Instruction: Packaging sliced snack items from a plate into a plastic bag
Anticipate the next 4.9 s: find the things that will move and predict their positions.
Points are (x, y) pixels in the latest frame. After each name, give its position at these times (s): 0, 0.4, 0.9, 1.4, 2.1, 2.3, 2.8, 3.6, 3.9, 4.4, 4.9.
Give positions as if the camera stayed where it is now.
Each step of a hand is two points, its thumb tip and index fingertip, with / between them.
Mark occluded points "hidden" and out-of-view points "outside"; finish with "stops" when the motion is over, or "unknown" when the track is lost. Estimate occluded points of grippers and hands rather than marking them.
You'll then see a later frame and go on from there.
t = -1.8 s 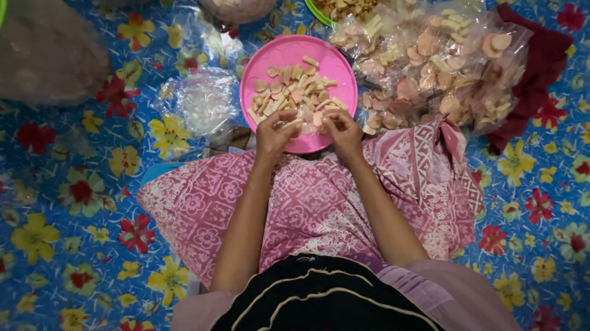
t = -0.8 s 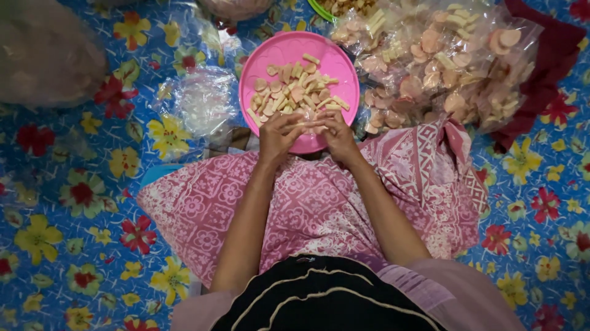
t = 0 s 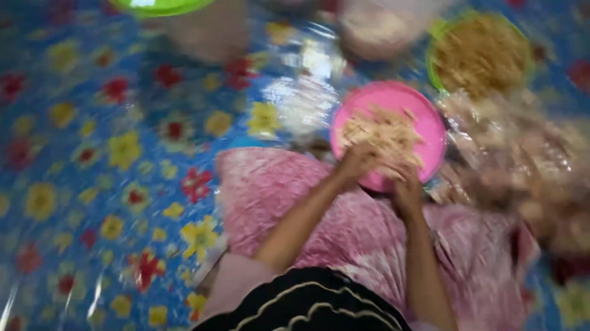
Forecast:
small clear plastic bag: (389, 168) (445, 225) (426, 186) (357, 132) (347, 126) (348, 124) (344, 127) (345, 128) (344, 132) (340, 133) (338, 135)
left hand: (384, 160)/(383, 156) (445, 213)/(445, 214) (421, 176)/(421, 172) (350, 131)/(348, 126) (343, 132)/(343, 127) (347, 130)/(344, 124) (345, 133)/(342, 111) (336, 132)/(341, 110) (343, 138)/(342, 119) (338, 125)/(338, 124) (331, 124)/(332, 125)
right hand: (395, 182)/(387, 164) (447, 239)/(450, 222) (435, 196)/(445, 182) (372, 132)/(384, 115) (360, 124)/(367, 114) (357, 124)/(363, 113) (355, 124)/(361, 117) (354, 131)/(359, 122) (353, 130)/(357, 122) (345, 140)/(347, 120) (346, 134)/(347, 120)

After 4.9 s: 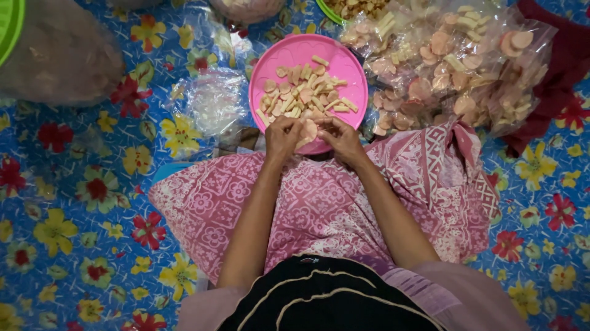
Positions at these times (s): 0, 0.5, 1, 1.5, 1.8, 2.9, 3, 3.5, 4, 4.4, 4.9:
small clear plastic bag: (308, 134) (309, 135) (315, 136) (318, 136) (319, 139) (314, 139) (314, 139) (313, 140) (312, 134) (350, 43) (374, 29)
left hand: (301, 123)/(302, 124) (304, 126)/(307, 111) (307, 126)/(309, 118) (316, 137)/(313, 129) (316, 139)/(316, 133) (313, 132)/(308, 117) (314, 132)/(310, 123) (314, 133)/(306, 133) (300, 123)/(300, 121) (291, 122)/(294, 113) (298, 125)/(301, 118)
right hand: (315, 133)/(316, 118) (318, 134)/(319, 117) (324, 127)/(331, 108) (326, 126)/(332, 108) (324, 127)/(331, 108) (315, 133)/(320, 123) (317, 132)/(318, 125) (321, 132)/(323, 127) (324, 130)/(322, 127) (367, 63)/(373, 58) (347, 104)/(352, 89)

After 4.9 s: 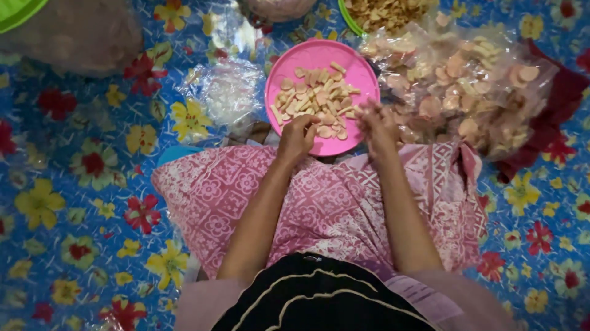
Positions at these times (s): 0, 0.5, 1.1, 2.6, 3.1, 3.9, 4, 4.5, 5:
small clear plastic bag: hidden hidden hidden hidden hidden hidden (217, 95) (193, 78) (310, 115)
left hand: (315, 127)/(319, 120) (247, 116)/(236, 104) (234, 118)/(235, 114) (237, 108)/(230, 102) (236, 108)/(239, 99) (231, 112)/(227, 113) (224, 108)/(221, 112) (177, 87)/(175, 87) (280, 111)/(278, 104)
right hand: (363, 114)/(369, 100) (345, 127)/(347, 120) (344, 128)/(346, 120) (339, 129)/(341, 122) (340, 129)/(342, 121) (340, 129)/(341, 122) (340, 129)/(342, 122) (339, 129)/(341, 122) (337, 131)/(329, 122)

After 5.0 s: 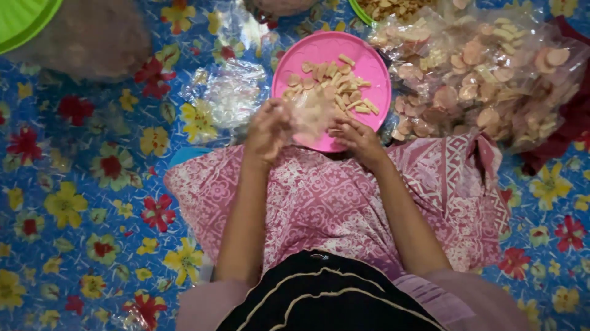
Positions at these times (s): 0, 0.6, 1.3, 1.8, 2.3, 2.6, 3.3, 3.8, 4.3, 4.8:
small clear plastic bag: (312, 114) (319, 117) (327, 120) (342, 111) (339, 111) (334, 117) (333, 117) (335, 121) (331, 121) (338, 122)
left hand: (281, 111)/(278, 104) (307, 132)/(294, 99) (286, 120)/(271, 93) (240, 110)/(215, 96) (305, 117)/(301, 103) (335, 126)/(333, 122) (330, 126)/(328, 124) (332, 129)/(327, 130) (323, 117)/(317, 104) (342, 137)/(336, 115)
right hand: (341, 128)/(333, 119) (347, 125)/(347, 121) (343, 127)/(343, 125) (351, 121)/(349, 121) (346, 122)/(345, 120) (335, 129)/(336, 127) (334, 128)/(338, 128) (343, 136)/(336, 131) stops

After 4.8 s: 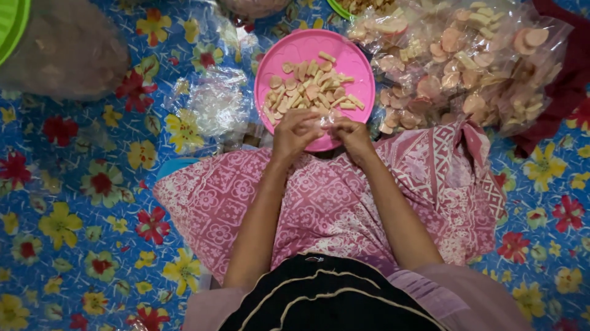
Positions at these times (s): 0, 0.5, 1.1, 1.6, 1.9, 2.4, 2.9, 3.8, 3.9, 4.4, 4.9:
left hand: (327, 136)/(319, 114) (309, 117)/(299, 104) (310, 125)/(303, 110) (318, 133)/(315, 117) (321, 133)/(318, 118) (319, 127)/(320, 111) (313, 124)/(313, 110) (307, 123)/(307, 110) (305, 122)/(306, 108) (306, 122)/(307, 109) (315, 129)/(313, 110)
right hand: (333, 136)/(328, 128) (350, 118)/(343, 107) (341, 116)/(345, 110) (329, 129)/(329, 120) (327, 131)/(324, 121) (327, 123)/(330, 119) (325, 128)/(331, 110) (350, 117)/(351, 103) (347, 120)/(344, 109) (331, 127)/(328, 119) (329, 123)/(328, 118)

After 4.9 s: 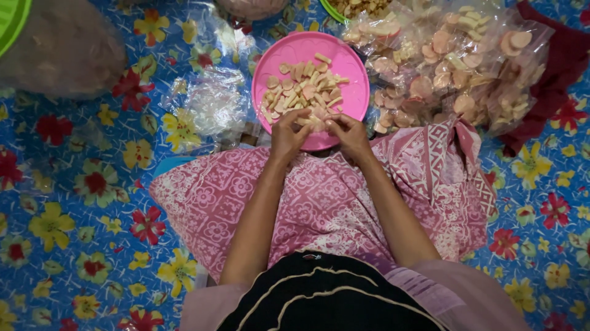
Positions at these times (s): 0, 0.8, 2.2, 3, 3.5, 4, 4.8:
left hand: (313, 128)/(311, 110) (314, 128)/(316, 103) (306, 121)/(298, 102) (312, 122)/(306, 103) (315, 126)/(309, 101) (311, 120)/(309, 110) (311, 121)/(309, 117)
right hand: (326, 122)/(325, 117) (318, 127)/(323, 119) (338, 109)/(339, 103) (328, 121)/(326, 116) (324, 120)/(323, 113) (320, 127)/(323, 110) (317, 133)/(320, 128)

